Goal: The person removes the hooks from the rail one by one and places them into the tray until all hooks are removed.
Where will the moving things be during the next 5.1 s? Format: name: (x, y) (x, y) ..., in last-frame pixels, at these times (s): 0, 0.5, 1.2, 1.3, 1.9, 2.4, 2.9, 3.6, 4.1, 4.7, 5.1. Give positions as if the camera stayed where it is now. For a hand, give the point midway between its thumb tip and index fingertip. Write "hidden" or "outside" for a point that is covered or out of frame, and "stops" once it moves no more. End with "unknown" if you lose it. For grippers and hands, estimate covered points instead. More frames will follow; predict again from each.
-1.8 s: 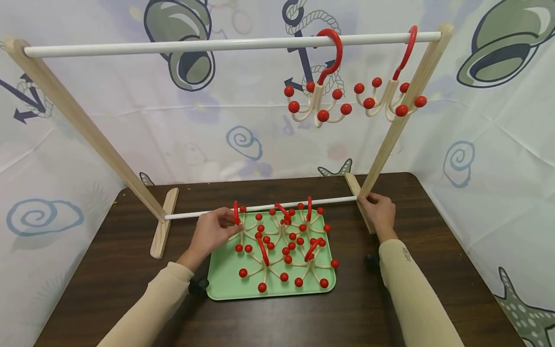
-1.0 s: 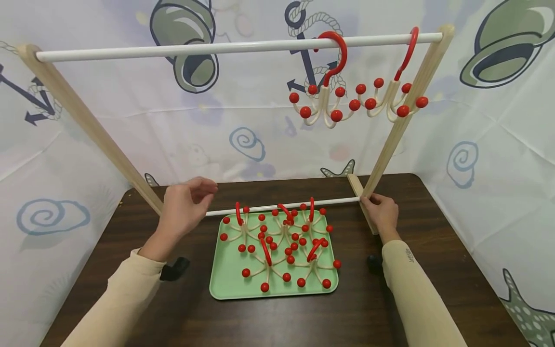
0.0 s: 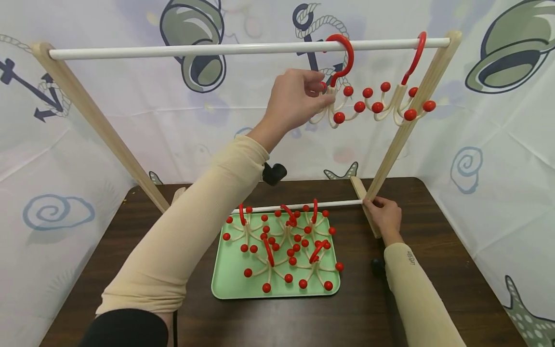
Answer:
red and cream multi-prong hook: (330, 96) (331, 97) (328, 83) (326, 80) (285, 109) (239, 203) (220, 246) (229, 248) (235, 246) stops
left hand: (321, 88) (326, 89) (327, 74) (325, 71) (283, 103) (235, 197) (215, 242) (223, 243) (229, 241) (230, 238) (223, 241)

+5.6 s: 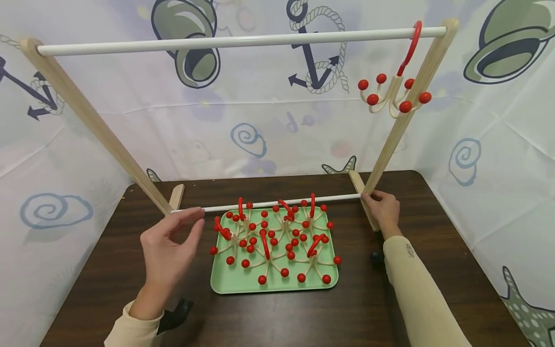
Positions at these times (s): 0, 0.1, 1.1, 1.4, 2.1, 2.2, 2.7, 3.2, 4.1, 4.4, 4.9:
red and cream multi-prong hook: (395, 86) (395, 86) (395, 86) (395, 86) (397, 85) (396, 85) (390, 79) (375, 104) (254, 247) (226, 272) (221, 273)
left hand: (197, 216) (200, 211) (370, 91) (387, 74) (392, 85) (391, 84) (386, 78) (370, 103) (248, 250) (222, 274) (214, 274)

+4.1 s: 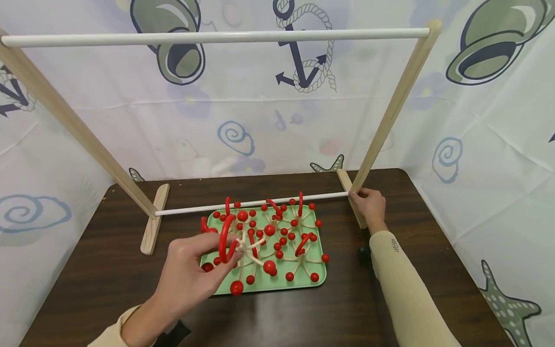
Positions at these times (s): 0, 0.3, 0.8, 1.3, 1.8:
red and cream multi-prong hook: (242, 248) (213, 274) (208, 274) (217, 270) (217, 270)
left hand: (235, 252) (209, 277) (201, 277) (209, 269) (207, 269)

